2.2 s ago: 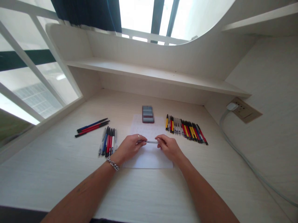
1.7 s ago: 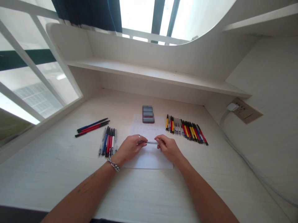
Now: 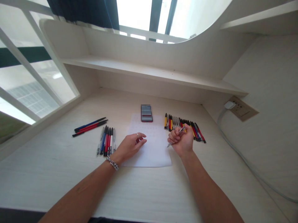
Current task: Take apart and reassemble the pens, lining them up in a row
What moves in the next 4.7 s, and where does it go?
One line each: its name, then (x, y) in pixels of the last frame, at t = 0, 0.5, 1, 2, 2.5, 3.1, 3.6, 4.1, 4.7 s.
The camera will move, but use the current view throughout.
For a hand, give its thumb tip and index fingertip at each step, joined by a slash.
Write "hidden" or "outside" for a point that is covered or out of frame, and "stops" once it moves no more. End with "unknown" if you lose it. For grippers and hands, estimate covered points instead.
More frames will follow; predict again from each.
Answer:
clear grey pen: (176, 137) (177, 136) (166, 132) (168, 135) (160, 139) (154, 139) (162, 136) (186, 130) (209, 134)
left hand: (145, 140)/(147, 138) (145, 146)/(147, 143) (146, 150)/(149, 146) (146, 151)/(149, 146) (150, 144)/(151, 142) (147, 142)/(148, 143) (149, 145)/(150, 141) (147, 147)/(149, 145) (147, 146)/(149, 145)
right hand: (185, 124)/(180, 135) (183, 123)/(175, 131) (171, 126)/(164, 130) (162, 134)/(161, 136) (157, 133)/(152, 139) (163, 129)/(162, 135) (159, 133)/(156, 136) (179, 126)/(177, 126) (211, 130)/(207, 126)

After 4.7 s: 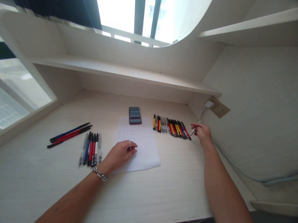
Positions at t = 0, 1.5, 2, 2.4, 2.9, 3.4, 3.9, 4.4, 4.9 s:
clear grey pen: (193, 131) (185, 130) (188, 132) stops
red pen barrel: (64, 139) (64, 139) (69, 137) (69, 137) (127, 143) (135, 146) (134, 146) (131, 146) (135, 147)
black pen grip section: (86, 128) (86, 128) (84, 130) (85, 129) (140, 136) (146, 143) (146, 144) (145, 143) (142, 143)
left hand: (135, 150)/(138, 148) (133, 149)/(135, 147) (70, 139)/(70, 138) (66, 139)/(65, 141) (124, 141)/(124, 142) (134, 145)/(134, 143) (133, 148)/(133, 142) (129, 148)/(128, 140) (136, 144)/(136, 144)
right hand: (194, 128)/(191, 125) (183, 133)/(181, 130) (150, 151)/(146, 151) (148, 153)/(145, 152) (153, 150)/(150, 148) (160, 145)/(157, 145) (162, 145)/(159, 144) (148, 143)/(146, 140) (143, 142)/(142, 142)

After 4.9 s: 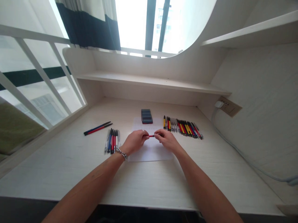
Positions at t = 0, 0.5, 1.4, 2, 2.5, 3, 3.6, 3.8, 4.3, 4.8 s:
red pen barrel: (149, 136) (148, 137) (148, 140) (148, 141) (148, 140) (144, 139) (140, 137) stops
left hand: (149, 136)/(149, 137) (147, 137)/(147, 139) (146, 139)/(149, 138) (147, 140)/(151, 138) (147, 140)/(152, 138) (140, 140)/(148, 138) (138, 138)/(143, 136) stops

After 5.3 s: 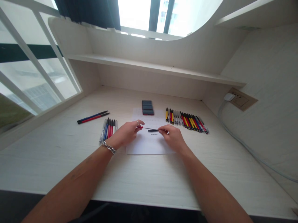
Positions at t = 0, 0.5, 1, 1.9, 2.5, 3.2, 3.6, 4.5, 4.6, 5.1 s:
red pen barrel: (139, 128) (141, 126) (145, 132) (151, 131) (150, 128) (151, 127) (152, 140) (152, 143) stops
thin ink refill: (151, 129) (152, 137) (153, 137) stops
left hand: (140, 128)/(145, 126) (143, 128)/(145, 126) (151, 135)/(152, 132) (149, 129)/(150, 125) (146, 127)/(144, 125) (147, 127)/(145, 125) (149, 141)/(150, 140) (138, 127)/(142, 126) (138, 128)/(143, 126) (149, 131)/(151, 127)
right hand: (160, 131)/(157, 131) (161, 135)/(158, 135) (153, 132)/(152, 133) (155, 132)/(152, 135) (158, 134)/(157, 132) (158, 133)/(158, 129) (159, 140)/(157, 140) (164, 129)/(161, 127) (161, 129)/(159, 127) (156, 131)/(154, 131)

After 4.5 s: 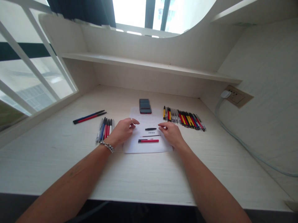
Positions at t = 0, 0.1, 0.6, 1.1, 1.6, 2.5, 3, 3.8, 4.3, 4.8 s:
red pen barrel: (149, 141) (149, 141) (149, 141) (149, 141) (149, 141) (143, 127) (146, 129) (143, 124) (141, 121) (141, 125)
thin ink refill: (151, 136) (151, 136) (151, 136) (151, 136) (151, 136) (151, 136) (151, 136) (149, 136) (155, 123) (155, 124)
left hand: (135, 126)/(140, 124) (135, 126)/(140, 125) (146, 130)/(148, 126) (143, 129)/(142, 128) (148, 142)/(147, 140) (140, 128)/(144, 128) (142, 130)/(145, 130) (144, 129)/(142, 127) (140, 126)/(141, 124) (139, 126)/(142, 125)
right hand: (161, 127)/(158, 125) (159, 127)/(156, 126) (153, 129)/(151, 129) (156, 128)/(154, 129) (159, 126)/(157, 126) (157, 128)/(155, 128) (155, 130)/(153, 128) (157, 136)/(155, 135) (163, 126)/(160, 125) (164, 125)/(159, 125)

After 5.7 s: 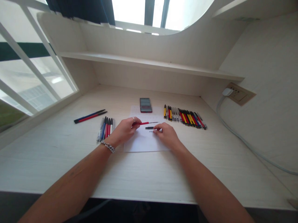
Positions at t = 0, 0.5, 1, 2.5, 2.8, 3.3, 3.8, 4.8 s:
black pen grip section: (150, 128) (150, 128) (150, 128) (163, 123) (162, 124) (162, 125) (157, 127) (155, 128)
small metal spring: (152, 131) (161, 122) (159, 123) (155, 124) (155, 124) (155, 125) hidden hidden
right hand: (156, 130)/(154, 130) (163, 124)/(161, 124) (163, 124)/(161, 123) (166, 125)/(164, 123) (165, 125)/(163, 123) (165, 126)/(163, 124) (158, 128)/(156, 128) (158, 125)/(157, 131)

